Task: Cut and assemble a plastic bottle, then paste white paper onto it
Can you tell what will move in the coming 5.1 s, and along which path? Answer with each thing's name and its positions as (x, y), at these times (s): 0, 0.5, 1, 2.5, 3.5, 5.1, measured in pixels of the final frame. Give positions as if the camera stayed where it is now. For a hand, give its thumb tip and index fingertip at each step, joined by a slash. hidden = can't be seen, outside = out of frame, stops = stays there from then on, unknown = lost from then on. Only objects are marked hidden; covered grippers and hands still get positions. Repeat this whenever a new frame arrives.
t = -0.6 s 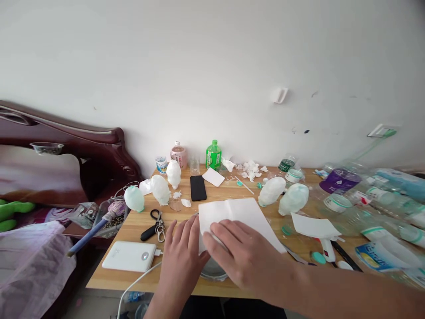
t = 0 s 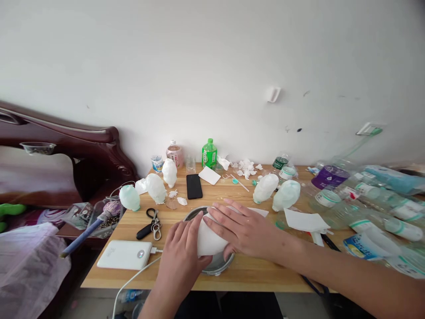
paper-covered plastic bottle: (210, 237) (213, 224) (206, 219) hidden (199, 225) (213, 249)
white tissue paper sheet: (219, 232) (218, 217) (211, 203) (215, 226) (204, 210) (214, 238)
left hand: (198, 248)/(203, 215) (194, 245)/(197, 207) (210, 235)/(187, 207) unknown
right hand: (220, 255)/(205, 221) (240, 208)/(240, 187) (215, 168)/(216, 169) (255, 179)/(216, 184) (223, 206)/(224, 204) (223, 207)/(214, 200)

